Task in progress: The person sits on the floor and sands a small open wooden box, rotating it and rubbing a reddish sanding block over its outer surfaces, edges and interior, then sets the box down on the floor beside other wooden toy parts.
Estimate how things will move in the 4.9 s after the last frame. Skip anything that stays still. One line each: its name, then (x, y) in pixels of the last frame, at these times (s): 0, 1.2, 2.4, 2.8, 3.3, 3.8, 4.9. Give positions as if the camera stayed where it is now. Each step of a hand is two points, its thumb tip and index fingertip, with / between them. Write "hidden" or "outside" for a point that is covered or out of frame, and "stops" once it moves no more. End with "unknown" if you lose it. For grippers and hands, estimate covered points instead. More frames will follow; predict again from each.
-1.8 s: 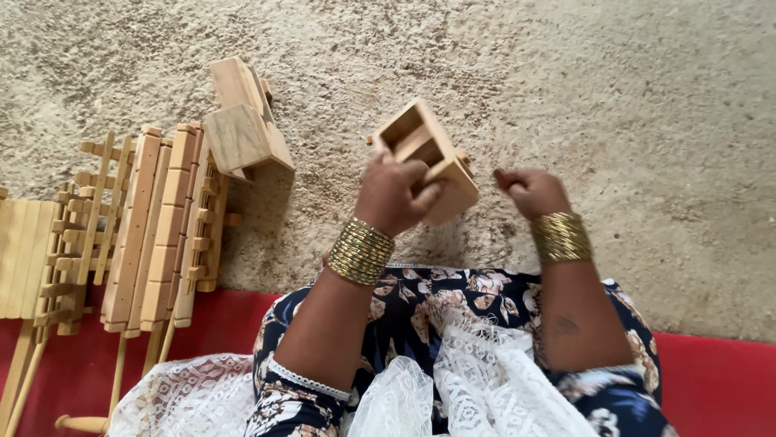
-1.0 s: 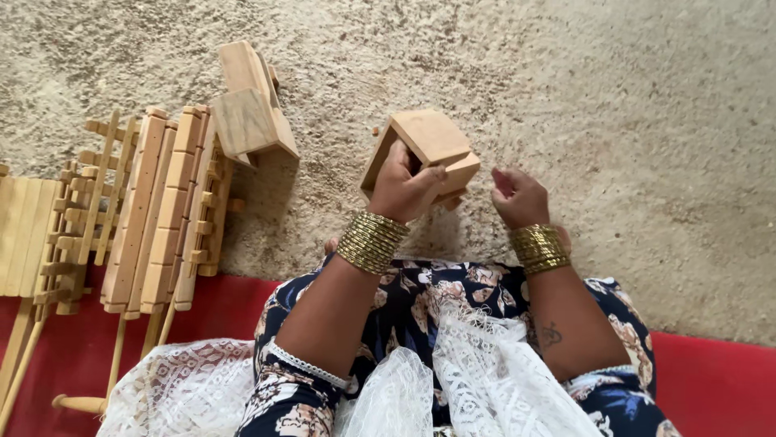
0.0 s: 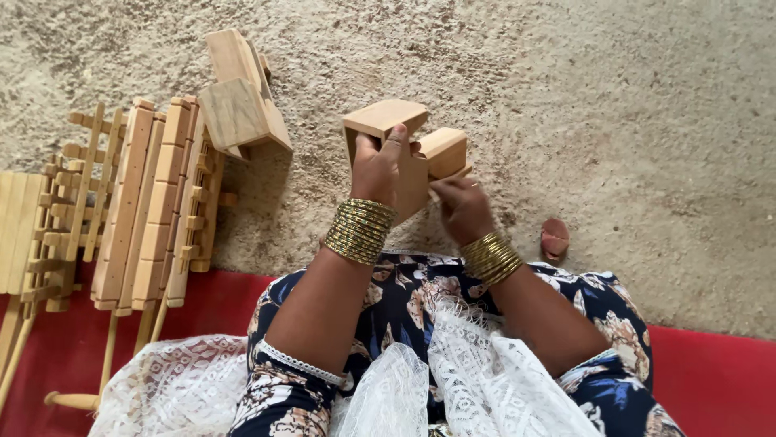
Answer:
folded reddish sandpaper piece: (435, 189) (428, 166) (444, 166) (452, 172) (461, 179) (453, 181) hidden
left hand: (398, 126)/(389, 128) (353, 133)/(398, 118) (349, 127)/(392, 117) (367, 126)/(407, 124) (382, 131)/(416, 138) (380, 130)/(403, 138) (411, 155)/(409, 133)
right hand: (442, 188)/(435, 184) (430, 186)/(423, 154) (447, 177)/(437, 162) (458, 164)/(449, 163) (464, 171)/(459, 177) (459, 175)/(449, 179) (440, 172)/(438, 169)

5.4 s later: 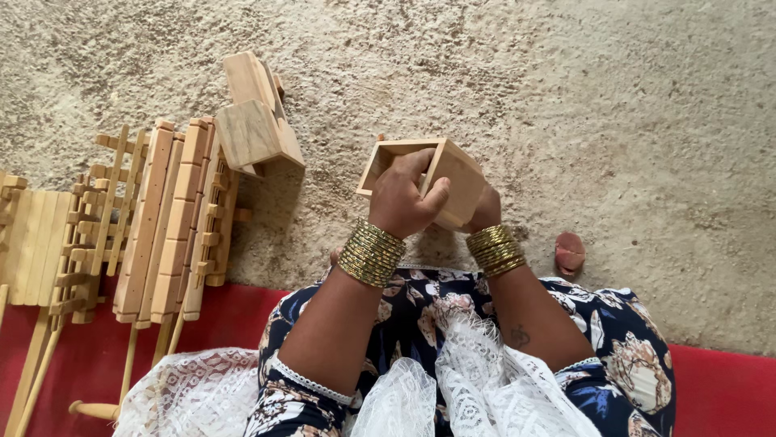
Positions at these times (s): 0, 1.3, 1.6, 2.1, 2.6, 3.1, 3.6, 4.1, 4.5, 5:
light wooden toy truck body with open box cab: (427, 177) (419, 169) (422, 170) (432, 170) (421, 164) (429, 185) (434, 174) (456, 179) (514, 184) (618, 171)
folded reddish sandpaper piece: hidden hidden hidden hidden hidden (474, 169) (516, 173) (561, 177) (595, 180) (642, 179)
left hand: (444, 179)/(433, 149) (411, 153)/(407, 144) (418, 158)/(410, 154) (456, 178)/(442, 156) (438, 172)/(436, 147) (429, 212)/(430, 171) (404, 205)/(412, 152) (400, 182)/(400, 156) (456, 184)/(459, 169) (583, 188)/(574, 175)
right hand: (456, 172)/(442, 154) (461, 173)/(463, 176) (429, 191)/(427, 193) (487, 159)/(480, 148) (467, 162)/(456, 170) (488, 158)/(463, 156) (484, 155)/(480, 142) (551, 160)/(543, 157) (609, 163)/(605, 160) (633, 174)/(641, 166)

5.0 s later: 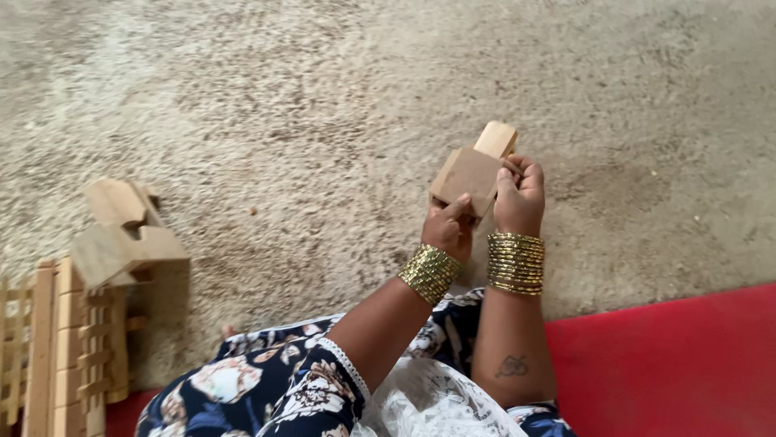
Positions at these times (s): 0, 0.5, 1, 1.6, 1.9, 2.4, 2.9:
light wooden toy truck body with open box cab: (475, 172) (525, 175) (536, 183) (550, 191) stops
folded reddish sandpaper piece: (513, 169) (564, 184) (608, 196) (525, 154) (430, 176) (412, 213) (402, 274)
left hand: (466, 193)/(459, 182) (514, 202)/(505, 188) (534, 228)/(534, 225) (417, 268)/(418, 255) (211, 240)/(181, 232) (168, 221)/(115, 242) (183, 217)/(155, 231)
right hand: (503, 167)/(508, 158) (556, 189)/(569, 179) (609, 192)/(619, 188) (499, 168)/(535, 124) (430, 193)/(421, 153) (417, 224)/(402, 194) (415, 291)/(393, 261)

